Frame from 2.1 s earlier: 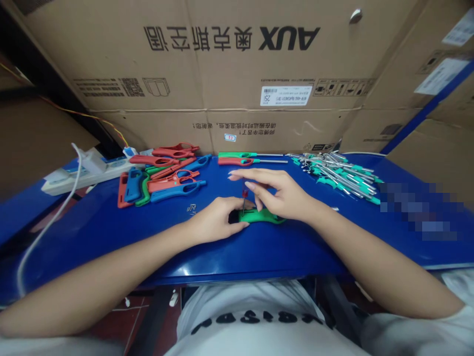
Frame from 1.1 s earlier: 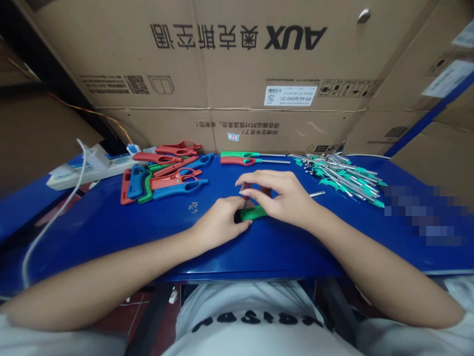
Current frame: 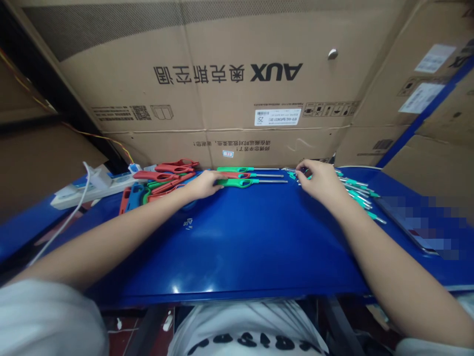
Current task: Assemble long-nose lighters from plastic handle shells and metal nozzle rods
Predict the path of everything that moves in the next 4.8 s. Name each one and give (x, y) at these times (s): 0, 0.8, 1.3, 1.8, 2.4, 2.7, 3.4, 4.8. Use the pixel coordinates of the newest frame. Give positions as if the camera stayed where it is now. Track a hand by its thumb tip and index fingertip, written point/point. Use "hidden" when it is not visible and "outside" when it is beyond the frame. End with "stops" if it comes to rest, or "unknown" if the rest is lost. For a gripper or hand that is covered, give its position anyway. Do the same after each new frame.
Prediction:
small red screwdriver: hidden (293, 184) (290, 185) (289, 185) (290, 184) (301, 185) hidden (305, 192)
red handle shell cover half: hidden hidden hidden hidden hidden hidden (195, 170) (243, 213)
red handle shell base half: hidden hidden hidden hidden hidden hidden (195, 173) (244, 217)
left hand: (222, 186)/(228, 182) (228, 186)/(231, 179) (230, 185)/(229, 185) (231, 185)/(232, 179) (230, 186)/(229, 179) (193, 175)/(185, 168) (202, 179)/(201, 179) (235, 220)/(239, 209)
right hand: (299, 173)/(295, 174) (301, 195)/(296, 186) (293, 195)/(292, 190) (291, 194)/(291, 190) (294, 197)/(294, 192) (303, 196)/(303, 191) (281, 184)/(278, 179) (263, 223)/(266, 216)

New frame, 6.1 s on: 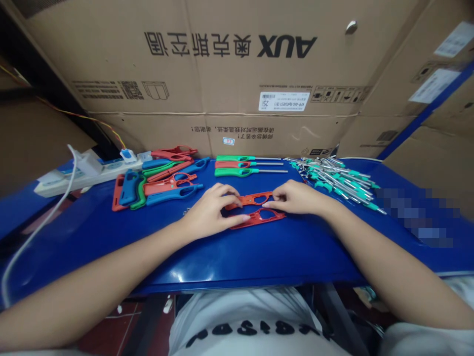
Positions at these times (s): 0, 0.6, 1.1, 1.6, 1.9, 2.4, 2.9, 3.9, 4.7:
red handle shell base half: (253, 219) (253, 213) (251, 211) (250, 210) (250, 210) (250, 210) (250, 210) (243, 207) (243, 208)
metal nozzle rod with wires and green tip: hidden hidden hidden hidden hidden hidden (332, 159) (305, 156) (267, 190)
left hand: (248, 219)/(243, 209) (243, 221)/(241, 212) (240, 218)/(240, 211) (240, 217)/(240, 210) (240, 217)/(240, 210) (241, 216)/(241, 210) (238, 214)/(237, 209) (235, 211)/(236, 196) (238, 202)/(242, 185)
right hand: (266, 204)/(286, 207) (335, 181)/(336, 178) (335, 179)/(334, 177) (339, 164)/(340, 162) (333, 179)/(333, 176) (331, 174)/(330, 172) (332, 163)/(332, 160) (303, 158)/(312, 165) (268, 193)/(266, 193)

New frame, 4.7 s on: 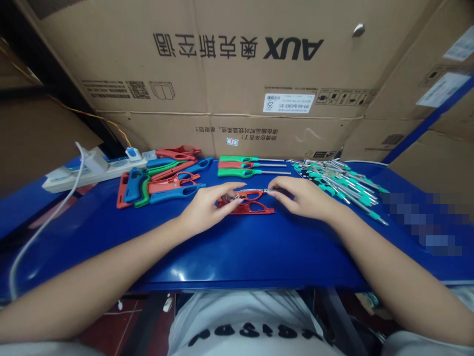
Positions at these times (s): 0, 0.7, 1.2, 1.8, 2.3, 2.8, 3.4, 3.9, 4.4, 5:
metal nozzle rod with wires and green tip: (270, 191) (276, 205) (277, 208) (278, 205) (278, 209) (278, 211) stops
left hand: (241, 202)/(245, 185) (243, 198)/(242, 202) (243, 205)/(245, 205) (242, 206)/(244, 206) (243, 207)/(247, 206) (243, 207)/(248, 206) (242, 207)/(248, 206) (243, 207)/(247, 208) (243, 205)/(246, 207) (238, 219)/(245, 208)
right hand: (271, 194)/(269, 194) (272, 209)/(272, 208) (273, 208)/(273, 209) (275, 205)/(274, 209) (275, 211)/(277, 211) (274, 213)/(279, 213) (278, 208)/(282, 216) stops

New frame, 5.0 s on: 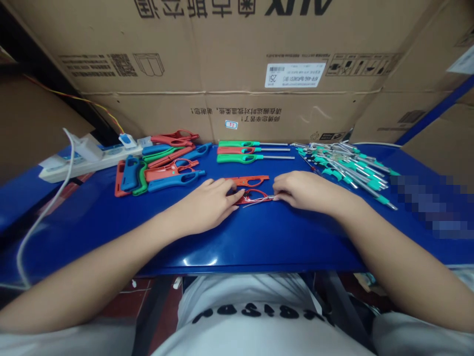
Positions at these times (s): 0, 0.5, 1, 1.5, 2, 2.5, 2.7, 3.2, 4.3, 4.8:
red handle shell base half: (247, 198) (246, 201) (243, 207) (243, 206) (245, 206) stops
left hand: (238, 205)/(245, 195) (242, 209)/(257, 195) (241, 215)/(251, 204) (244, 213)/(258, 201) (248, 212)/(256, 209) (247, 211)/(255, 211) (246, 210)/(253, 211) (246, 209)/(254, 210) (246, 209)/(253, 210) (247, 212)/(252, 214)
right hand: (277, 195)/(282, 201) (275, 201)/(272, 197) (266, 206)/(265, 206) (263, 208)/(270, 207) (266, 201)/(266, 203) (270, 204)/(265, 208) (269, 204)/(262, 207) (265, 203)/(259, 206) (268, 203)/(264, 206) (268, 203)/(266, 209)

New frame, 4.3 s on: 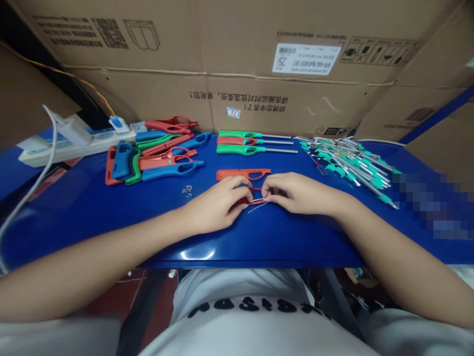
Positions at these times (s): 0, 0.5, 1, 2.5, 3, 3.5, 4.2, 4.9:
metal nozzle rod with wires and green tip: (277, 193) (280, 193) (280, 194) (280, 195) (279, 195) (280, 197) (286, 191) (295, 197)
left hand: (246, 203)/(253, 205) (247, 206)/(252, 209) (248, 207)/(252, 207) (246, 208)/(250, 209) (246, 209)/(250, 209) (246, 210)/(251, 209) (245, 206)/(253, 207) (240, 197)/(246, 194)
right hand: (270, 198)/(265, 200) (270, 198)/(267, 204) (269, 207)/(265, 206) (271, 208)/(260, 205) (269, 208)/(259, 204) (268, 210)/(256, 206) (281, 173)/(275, 170) (324, 158)/(324, 151)

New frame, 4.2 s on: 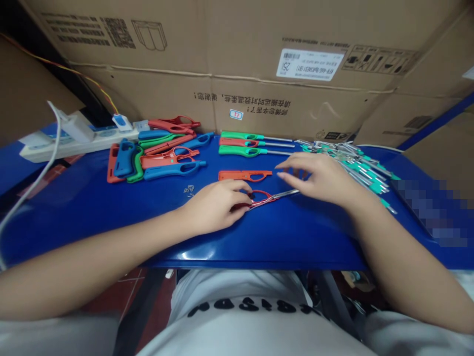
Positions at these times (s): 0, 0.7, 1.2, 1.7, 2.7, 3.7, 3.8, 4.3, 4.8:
red handle shell base half: (250, 201) (249, 194) (247, 197) (247, 197) (244, 199) (240, 201) (240, 200) (240, 202) (243, 203)
metal nozzle rod with wires and green tip: (287, 193) (296, 199) (295, 202) (295, 203) (286, 201) hidden hidden hidden hidden
small green plastic trigger: hidden hidden hidden (327, 153) (267, 189) (251, 198) (251, 199) stops
left hand: (246, 207)/(255, 208) (242, 198)/(247, 196) (238, 201)/(248, 195) (240, 202)/(255, 193) (245, 205)/(248, 197) (245, 208)/(246, 199) (246, 208)/(247, 198) (247, 210)/(250, 199) (246, 201)/(250, 200)
right hand: (283, 175)/(276, 172) (325, 162)/(325, 155) (322, 151)/(322, 148) (325, 152)/(325, 144) (274, 191)/(275, 193) (262, 200)/(262, 205) (261, 202)/(262, 207) (257, 205)/(256, 195) (259, 207)/(252, 198)

